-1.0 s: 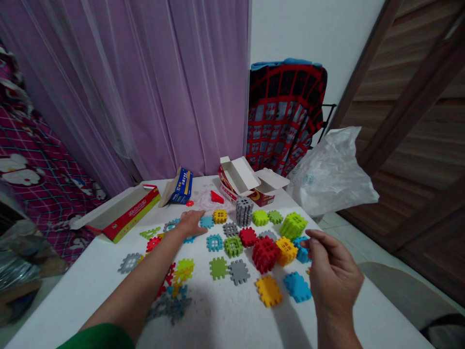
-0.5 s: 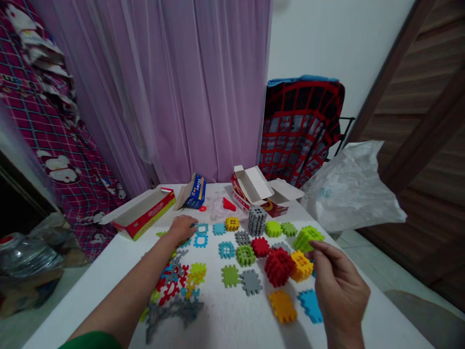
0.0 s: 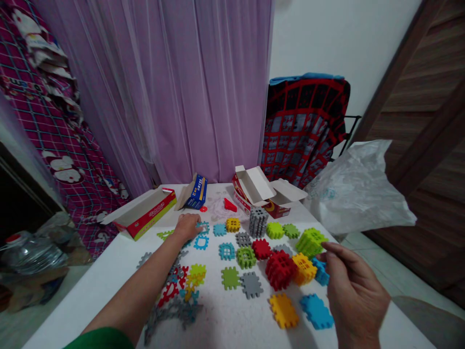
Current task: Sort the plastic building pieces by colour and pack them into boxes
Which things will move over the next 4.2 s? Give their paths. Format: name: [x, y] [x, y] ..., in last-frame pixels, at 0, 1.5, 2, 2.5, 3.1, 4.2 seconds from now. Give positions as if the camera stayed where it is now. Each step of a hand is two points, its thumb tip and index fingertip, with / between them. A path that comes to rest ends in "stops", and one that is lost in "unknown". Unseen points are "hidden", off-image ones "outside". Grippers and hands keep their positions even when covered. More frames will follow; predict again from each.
light blue window tile: [203, 228] [207, 250] [209, 250] [226, 248] stops
left hand: [201, 229]/[200, 224] [212, 262]/[208, 245] [209, 260]/[208, 243] [222, 258]/[226, 236] [219, 259]/[218, 238] [217, 258]/[220, 238]
right hand: [327, 252]/[325, 245] [315, 252]/[310, 245] [321, 252]/[315, 245] stops

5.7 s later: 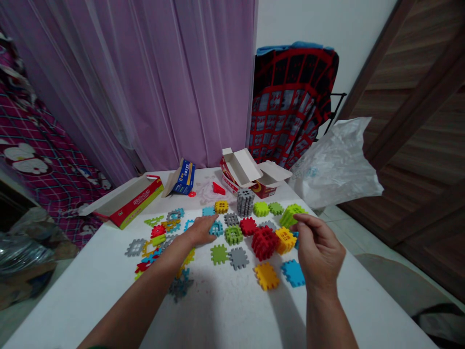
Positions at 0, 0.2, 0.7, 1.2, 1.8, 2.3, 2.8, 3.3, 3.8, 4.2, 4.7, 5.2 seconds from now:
grey square frame tile: hidden hidden hidden hidden [162, 217] [191, 227] [205, 249] [203, 255] [202, 256] [205, 252] [202, 250] [223, 237]
left hand: [213, 238]/[219, 217] [214, 237]/[218, 217] [203, 233]/[207, 218] [176, 227]/[173, 212] [166, 216]/[165, 217] [189, 227]/[187, 231] [199, 253]/[200, 250] [196, 262]/[199, 254] [193, 254]/[197, 249] [191, 250]/[198, 245] [194, 249]/[200, 243] [190, 238]/[198, 233]
right hand: [299, 222]/[294, 218] [298, 222]/[294, 218] [297, 224]/[293, 218] [294, 224]/[291, 219] [295, 224]/[292, 218] [257, 231]/[253, 224] [211, 251]/[211, 241] [208, 256]/[214, 253] [207, 268]/[206, 245] [209, 261]/[213, 243] [213, 261]/[212, 241] [219, 250]/[222, 235]

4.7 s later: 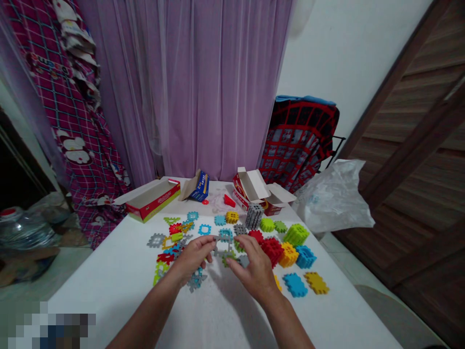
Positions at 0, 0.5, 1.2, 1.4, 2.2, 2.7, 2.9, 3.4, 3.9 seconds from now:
grey square frame tile: [223, 246] [241, 239] [256, 207] stops
left hand: [218, 243]/[219, 242] [215, 234]/[217, 234] [161, 243]/[161, 236] [161, 243]/[161, 236] [157, 243]/[157, 236] [161, 245]/[161, 240] [180, 259]/[179, 246] [193, 258]/[196, 252] [184, 232]/[184, 224]
right hand: [231, 257]/[232, 240] [236, 249]/[240, 237] [256, 211]/[262, 211] [256, 211]/[262, 211] [257, 216]/[257, 213] [242, 236]/[238, 234] [247, 238]/[242, 236] [259, 235]/[255, 233] [260, 235]/[256, 233]

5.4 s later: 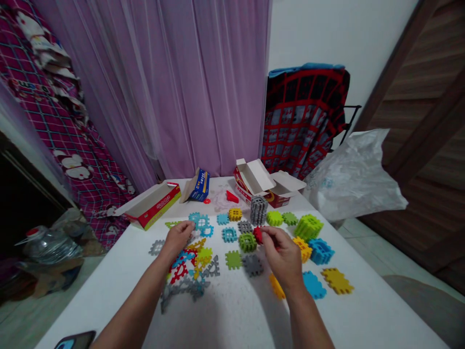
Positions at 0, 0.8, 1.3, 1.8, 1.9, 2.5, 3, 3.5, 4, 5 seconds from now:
light blue window tile: [201, 222] [228, 240] [229, 241] [219, 230] [225, 230] [229, 232] stops
left hand: [194, 223]/[195, 228] [224, 251]/[221, 248] [227, 256]/[223, 235] [217, 238]/[216, 224] [222, 239]/[221, 225] [227, 240]/[225, 226] [226, 241]/[224, 227] [226, 241]/[224, 225] [195, 232]/[196, 226] [193, 212]/[194, 217]
right hand: [264, 233]/[259, 232] [237, 241]/[235, 241] [239, 241]/[237, 243] [290, 228]/[286, 227] [289, 228]/[285, 228] [286, 228]/[282, 227] [287, 228]/[282, 228] [297, 228]/[294, 227] [357, 233]/[353, 232] [319, 226]/[316, 228]

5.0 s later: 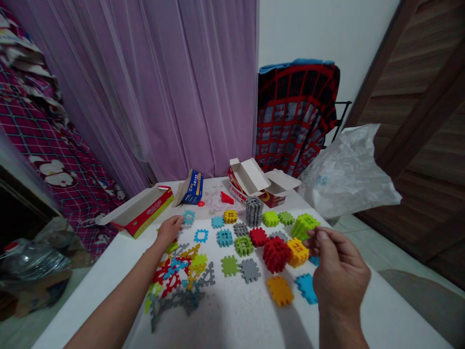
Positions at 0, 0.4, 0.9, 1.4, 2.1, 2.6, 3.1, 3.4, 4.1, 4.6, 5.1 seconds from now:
light blue window tile: [188, 218] [208, 240] [222, 261] [225, 271] [222, 237] stops
left hand: [185, 217]/[186, 222] [203, 240]/[200, 244] [217, 266]/[213, 269] [217, 286]/[225, 255] [217, 247]/[215, 231] [222, 244]/[220, 229] [222, 244]/[220, 229] [222, 245]/[219, 228] [157, 281]/[161, 270] [161, 283]/[165, 272] [167, 274]/[171, 265]
right hand: [316, 229]/[313, 230] [237, 247]/[237, 237] [231, 261]/[230, 260] [233, 257]/[230, 256] [267, 237]/[263, 236] [269, 238]/[263, 237] [269, 238]/[263, 237] [269, 238]/[262, 237] [228, 271]/[224, 274] [224, 304]/[218, 307] [224, 304]/[217, 307]

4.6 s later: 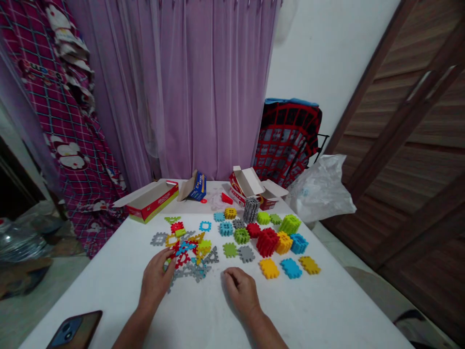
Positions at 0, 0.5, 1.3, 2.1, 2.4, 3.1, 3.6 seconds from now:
right hand: [228, 274]/[222, 278] [228, 275]/[221, 278] [225, 269]/[219, 274] [224, 274]/[217, 277] [252, 228]/[253, 219] [248, 209]/[267, 195] [248, 211]/[266, 196]

